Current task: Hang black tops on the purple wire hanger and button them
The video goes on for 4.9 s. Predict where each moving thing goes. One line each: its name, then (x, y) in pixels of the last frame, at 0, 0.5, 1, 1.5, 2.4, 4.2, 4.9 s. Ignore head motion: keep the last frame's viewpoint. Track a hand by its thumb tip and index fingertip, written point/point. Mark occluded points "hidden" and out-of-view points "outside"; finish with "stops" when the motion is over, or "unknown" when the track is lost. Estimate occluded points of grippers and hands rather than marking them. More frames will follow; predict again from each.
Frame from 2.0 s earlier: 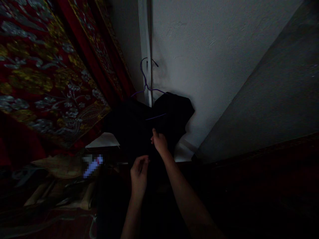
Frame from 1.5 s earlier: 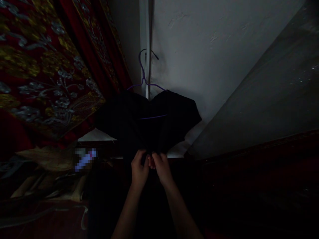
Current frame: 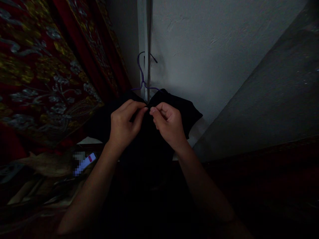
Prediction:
black top: (147, 145) (134, 139) (144, 169) (154, 170) (141, 158) (152, 142) (150, 167)
purple wire hanger: (144, 86) (144, 86) (144, 86) (144, 86) (142, 92) (141, 85) (112, 111)
left hand: (146, 108)/(148, 109) (70, 132)/(75, 134) (127, 151)/(131, 151) (144, 166)/(146, 162) (111, 121)/(110, 124) (103, 107)/(108, 104) (114, 112)/(108, 117)
right hand: (149, 107)/(152, 116) (143, 155)/(146, 162) (140, 173)/(145, 158) (158, 141)/(153, 147) (160, 122)/(161, 128) (203, 106)/(185, 110) (192, 171)/(167, 153)

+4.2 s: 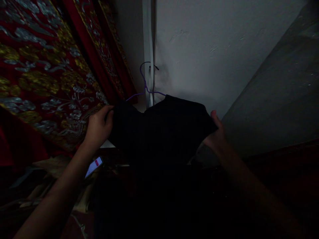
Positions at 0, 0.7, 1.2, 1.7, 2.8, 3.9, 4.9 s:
black top: (159, 145) (159, 169) (152, 180) (150, 146) (144, 144) (152, 144) (143, 143)
purple wire hanger: (147, 92) (124, 116) (158, 146) (177, 92) (156, 97) stops
left hand: (113, 113)/(117, 110) (123, 118)/(117, 122) (168, 134)/(170, 144) (108, 136)/(127, 136) (138, 166)/(133, 162) (155, 160)/(156, 162) (94, 119)/(98, 124)
right hand: (206, 109)/(189, 114) (199, 172)/(174, 155) unknown

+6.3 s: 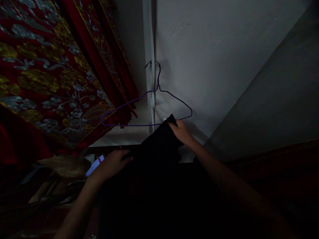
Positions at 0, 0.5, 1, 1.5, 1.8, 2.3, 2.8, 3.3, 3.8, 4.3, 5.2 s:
black top: (155, 163) (161, 156) (158, 156) (166, 150) (171, 148) (172, 147) (165, 139) (172, 152) (132, 167) (145, 140) (151, 140)
purple wire hanger: (156, 97) (171, 90) (169, 92) (160, 92) (160, 90) (154, 90) (156, 90) (143, 95) (106, 139) (139, 82) (151, 91)
left hand: (134, 156)/(134, 157) (128, 124)/(123, 129) (125, 129)/(115, 133) (133, 110)/(136, 110) (129, 106)/(129, 105) (133, 101)/(135, 103) (126, 105)/(126, 102) (135, 97)/(146, 98) unknown
right hand: (167, 120)/(168, 126) (183, 118)/(190, 127) (181, 121)/(187, 129) (200, 114)/(207, 97) (207, 111)/(206, 115) unknown

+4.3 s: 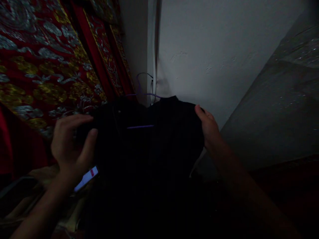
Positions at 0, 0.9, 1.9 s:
black top: (145, 153) (149, 153) (151, 156)
purple wire hanger: (141, 97) (151, 105) (151, 105)
left hand: (98, 130)/(93, 121) (149, 178)/(145, 171) (145, 181)/(140, 172)
right hand: (194, 103)/(188, 108) (155, 177)/(154, 184) (148, 168)/(150, 174)

